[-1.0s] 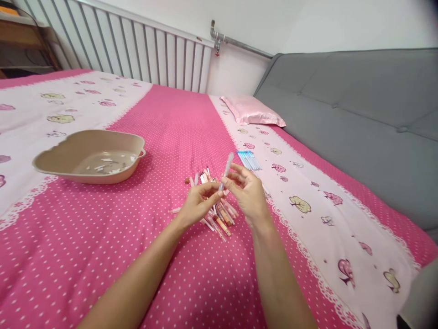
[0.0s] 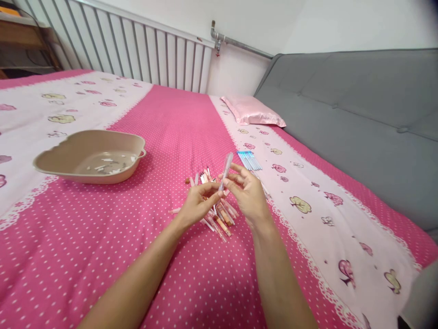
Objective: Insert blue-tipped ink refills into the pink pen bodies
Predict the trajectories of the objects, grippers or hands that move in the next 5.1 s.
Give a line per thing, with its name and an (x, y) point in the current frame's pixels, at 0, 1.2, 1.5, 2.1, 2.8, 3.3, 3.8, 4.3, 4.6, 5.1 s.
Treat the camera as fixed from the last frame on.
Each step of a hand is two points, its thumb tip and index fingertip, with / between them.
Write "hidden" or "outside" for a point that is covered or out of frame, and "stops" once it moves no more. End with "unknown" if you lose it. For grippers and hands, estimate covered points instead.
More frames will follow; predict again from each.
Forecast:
left hand: (225, 194)/(227, 191) (225, 193)/(227, 190) (225, 194)/(227, 191) (224, 192)/(226, 190) (224, 193)/(227, 189) (226, 193)/(227, 192) (223, 192)/(226, 200) (222, 193)/(226, 204) (225, 194)/(226, 204) (226, 195)/(225, 197)

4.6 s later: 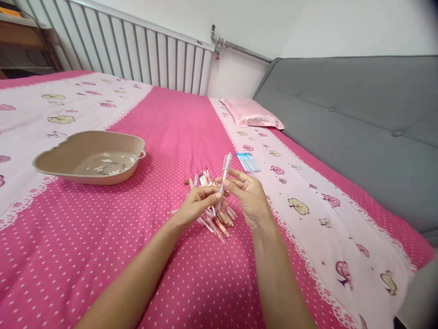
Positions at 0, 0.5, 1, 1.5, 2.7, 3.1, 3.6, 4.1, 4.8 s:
right hand: (223, 180)/(224, 169) (221, 181)/(222, 172) (218, 184)/(223, 178) (222, 180)/(223, 169) (216, 186)/(220, 172) (221, 182)/(221, 169) (217, 186)/(222, 172) (221, 181)/(221, 169) (222, 179)/(221, 165)

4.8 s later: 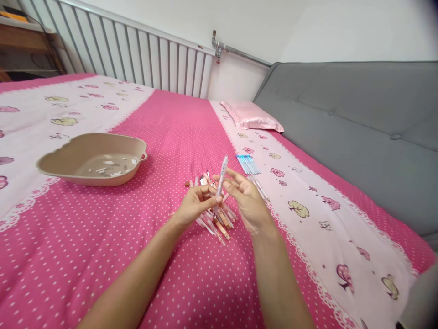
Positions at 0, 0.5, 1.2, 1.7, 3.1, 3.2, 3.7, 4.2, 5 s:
pale pink assembled pen: (221, 181) (222, 181) (223, 181) (221, 182) (224, 183) (223, 184) (222, 182) (204, 177) (205, 169)
left hand: (224, 199)/(220, 201) (226, 200)/(220, 203) (226, 201)/(221, 204) (227, 201)/(218, 204) (221, 197)/(224, 210) (221, 197)/(224, 211) (222, 199)/(223, 204) (215, 188)/(206, 190) (215, 187)/(207, 180)
right hand: (223, 182)/(222, 168) (221, 185)/(223, 173) (218, 186)/(218, 175) (215, 188)/(215, 179) (220, 184)/(219, 177) (220, 184)/(219, 177) (219, 183)/(217, 176) (215, 188)/(216, 179) (216, 189)/(215, 187)

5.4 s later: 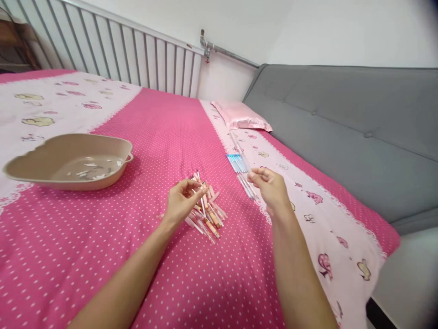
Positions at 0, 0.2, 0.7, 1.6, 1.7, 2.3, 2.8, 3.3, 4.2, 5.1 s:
pale pink assembled pen: (242, 154) (261, 148) (267, 176) (254, 186) stops
left hand: (207, 191)/(200, 188) (209, 193)/(202, 189) (208, 192)/(203, 191) (207, 193)/(202, 194) (207, 193)/(202, 194) (208, 193)/(203, 194) (207, 191)/(202, 193) (196, 189)/(193, 191) (199, 200)/(189, 187) (201, 202)/(198, 197)
right hand: (248, 173)/(250, 171) (267, 167)/(268, 165) (269, 189)/(270, 187) (261, 196)/(262, 195) (261, 196)/(262, 195) (261, 196)/(261, 194) (264, 195)/(262, 194) (266, 196)/(264, 194) (237, 190)/(239, 182) (205, 201)/(201, 190)

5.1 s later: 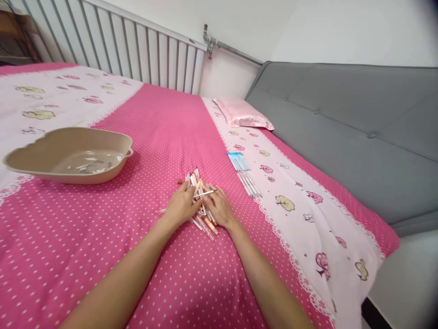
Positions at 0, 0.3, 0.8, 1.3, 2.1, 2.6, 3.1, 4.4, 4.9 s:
white ink refill: (205, 194) (208, 194) (211, 194) (221, 192) (225, 197) stops
left hand: (201, 199)/(198, 193) (202, 199)/(200, 192) (202, 200)/(200, 194) (196, 195)/(195, 192) (175, 188)/(179, 185) (196, 210)/(196, 212) (193, 211)/(197, 214) (187, 194)/(192, 196) (187, 192)/(191, 188)
right hand: (204, 198)/(201, 187) (209, 194)/(204, 187) (215, 190)/(210, 192) (229, 185)/(225, 190) (227, 187)/(222, 186) (224, 188)/(225, 183) (224, 189)/(223, 187) stops

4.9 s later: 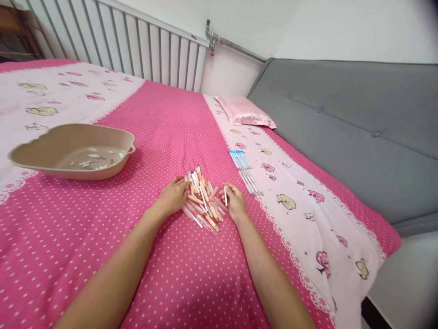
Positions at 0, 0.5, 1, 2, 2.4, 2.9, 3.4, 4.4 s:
white ink refill: (225, 196) (225, 196) (225, 197) (227, 190) (232, 183) (233, 169) (232, 165) (225, 168)
translucent pink pen body: hidden hidden (189, 180) (189, 175) (193, 177) (202, 186) (207, 192) (211, 193)
left hand: (188, 189)/(192, 185) (191, 187)/(192, 197) (195, 188)/(197, 190) (195, 182)/(189, 179) (199, 184)/(198, 175) (209, 188)/(209, 183) (211, 190)/(214, 187) (214, 192)/(217, 190)
right hand: (225, 186)/(224, 184) (225, 186)/(223, 184) (225, 187)/(223, 184) (224, 189)/(223, 183) (227, 181)/(222, 180) (231, 169)/(235, 155) (231, 168)/(247, 142) (222, 172)/(233, 148)

